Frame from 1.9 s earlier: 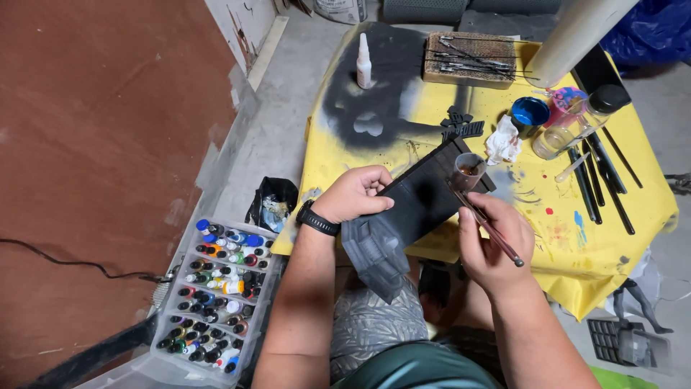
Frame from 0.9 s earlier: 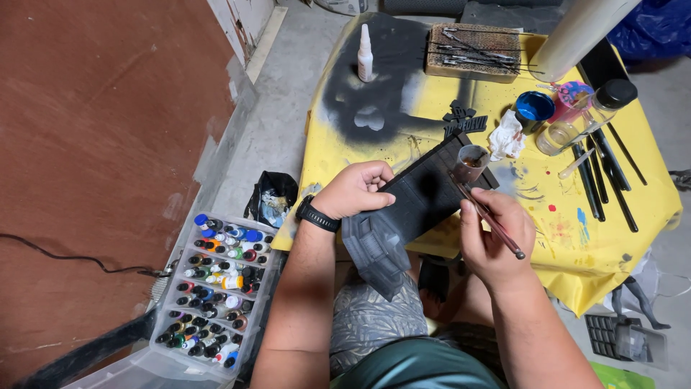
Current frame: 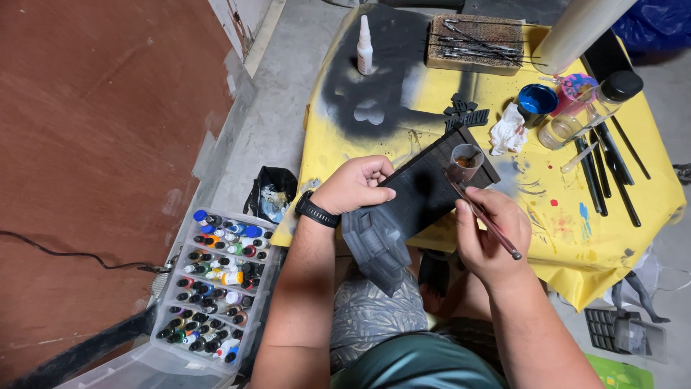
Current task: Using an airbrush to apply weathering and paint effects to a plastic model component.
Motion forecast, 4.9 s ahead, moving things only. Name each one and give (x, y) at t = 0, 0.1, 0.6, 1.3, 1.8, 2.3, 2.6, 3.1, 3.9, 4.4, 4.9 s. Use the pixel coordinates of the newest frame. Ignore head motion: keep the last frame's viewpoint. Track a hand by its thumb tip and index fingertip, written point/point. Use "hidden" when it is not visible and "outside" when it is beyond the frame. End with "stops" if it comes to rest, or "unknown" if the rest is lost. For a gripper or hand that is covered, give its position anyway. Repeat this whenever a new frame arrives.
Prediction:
red-handled airbrush with paint cup: (478, 212) (476, 212) (478, 214) (482, 217) (486, 227) (485, 226) (488, 228) (490, 227) (496, 236) stops
right hand: (463, 200)/(472, 191) (460, 200)/(469, 194) (461, 201)/(471, 195) (464, 202)/(473, 196) (471, 212)/(478, 205) (469, 212)/(479, 208) (472, 214)/(482, 209) (474, 213)/(484, 208) (482, 223)/(490, 216) stops

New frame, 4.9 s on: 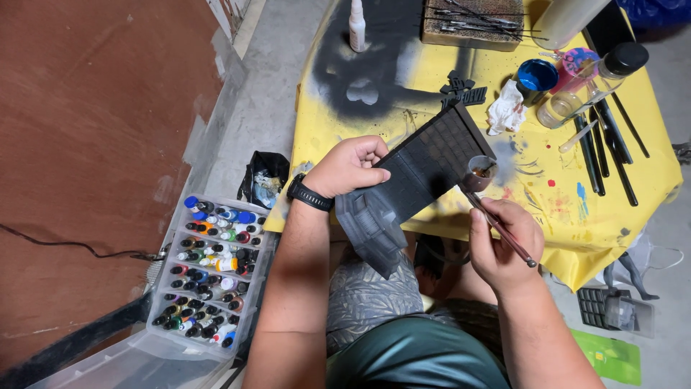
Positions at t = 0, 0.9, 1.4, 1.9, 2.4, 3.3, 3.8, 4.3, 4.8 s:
red-handled airbrush with paint cup: (492, 220) (495, 224) (494, 225) (500, 231) (499, 231) (508, 236) (529, 233) (503, 228) (502, 225)
left hand: (385, 174)/(388, 163) (384, 174)/(388, 162) (385, 173)/(388, 162) (385, 174)/(388, 163) (384, 174)/(388, 162) (383, 174)/(387, 163) (383, 167)/(382, 158) (380, 163)/(381, 147) (383, 163)/(383, 150)
right hand: (478, 208)/(489, 202) (482, 211)/(493, 206) (480, 213)/(491, 205) (488, 217)/(499, 212) (489, 219)/(500, 215) (499, 224)/(510, 215) (518, 227)/(532, 211) (489, 217)/(495, 205) (486, 212)/(497, 207)

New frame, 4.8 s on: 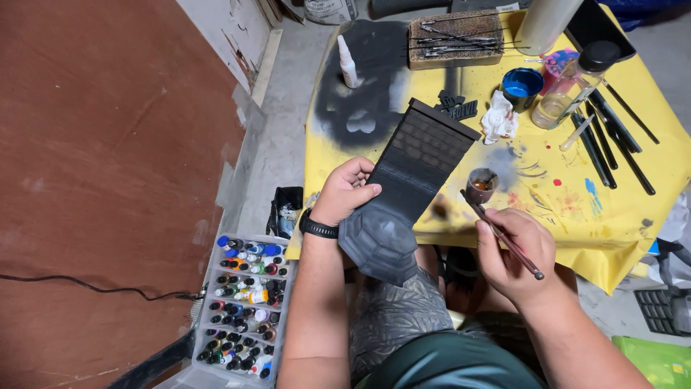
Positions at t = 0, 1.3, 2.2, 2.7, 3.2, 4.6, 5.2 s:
red-handled airbrush with paint cup: (497, 231) (486, 226) (478, 220) (475, 217) (472, 216) (459, 209) (453, 207)
right hand: (480, 220)/(489, 214) (470, 215)/(479, 207) (460, 207)/(467, 199) (456, 205)/(464, 198) (453, 203)/(461, 198) (441, 197)/(449, 190) (434, 195)/(441, 190)

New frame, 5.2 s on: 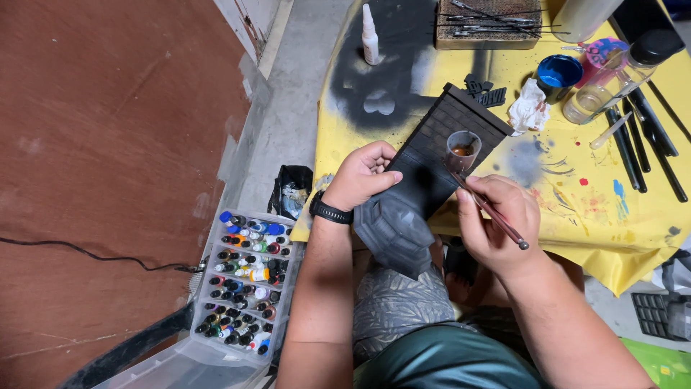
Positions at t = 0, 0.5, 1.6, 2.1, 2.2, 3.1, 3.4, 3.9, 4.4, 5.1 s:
black and gray model base with brick wall: (426, 177) (426, 177) (411, 146) (402, 133) (402, 133) (403, 142) (404, 150) stops
red-handled airbrush with paint cup: (483, 202) (479, 197) (522, 200) (531, 197) (534, 196) (517, 187) (505, 180) (497, 180) (497, 178) (486, 179)
left hand: (398, 174)/(399, 161) (398, 174)/(399, 161) (383, 150)/(385, 137) (378, 144)/(372, 125) (379, 146)/(374, 128) (372, 165)/(371, 158) (378, 172)/(375, 163) stops
right hand: (462, 187)/(472, 182) (459, 183)/(467, 175) (509, 194)/(523, 175) (517, 192)/(532, 174) (520, 191)/(536, 173) (503, 175)/(510, 160) (495, 168)/(499, 154) (488, 168)/(497, 158) (488, 168)/(500, 160) (474, 167)/(486, 160)

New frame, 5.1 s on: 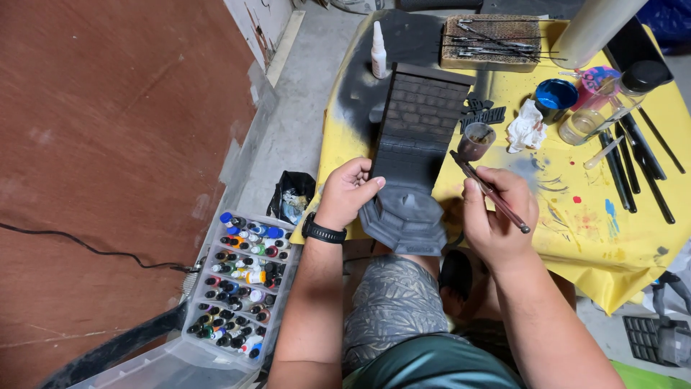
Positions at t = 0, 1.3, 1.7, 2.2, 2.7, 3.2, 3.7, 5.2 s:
red-handled airbrush with paint cup: (487, 189) (484, 191) (481, 191) (474, 188) (484, 191) (473, 201) (473, 200) (454, 191)
right hand: (476, 177)/(487, 170) (473, 178)/(484, 170) (469, 179)/(479, 171) (462, 176)/(472, 168) (471, 179)/(480, 168) (459, 188)/(465, 180) (460, 186)/(469, 180) (438, 179)/(445, 173)

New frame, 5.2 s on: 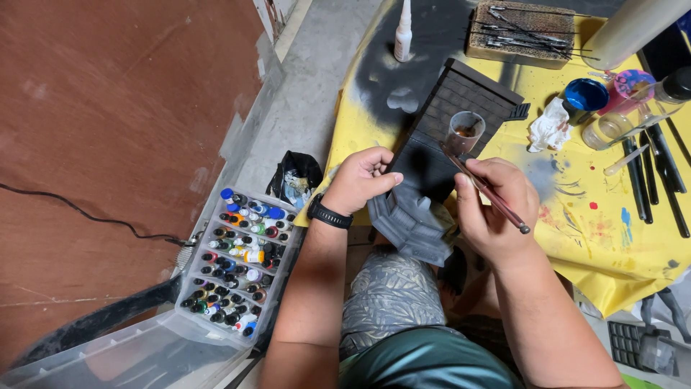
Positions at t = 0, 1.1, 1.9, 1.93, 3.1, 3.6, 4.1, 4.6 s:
red-handled airbrush with paint cup: (480, 185) (506, 186) (471, 184) (471, 184) (478, 187) (472, 183) (492, 192) (492, 208)
right hand: (464, 171)/(473, 165) (487, 169)/(498, 155) (454, 172)/(460, 162) (454, 172)/(461, 163) (462, 176)/(471, 169) (454, 172)/(464, 165) (473, 179)/(482, 168) (471, 191)/(479, 181)

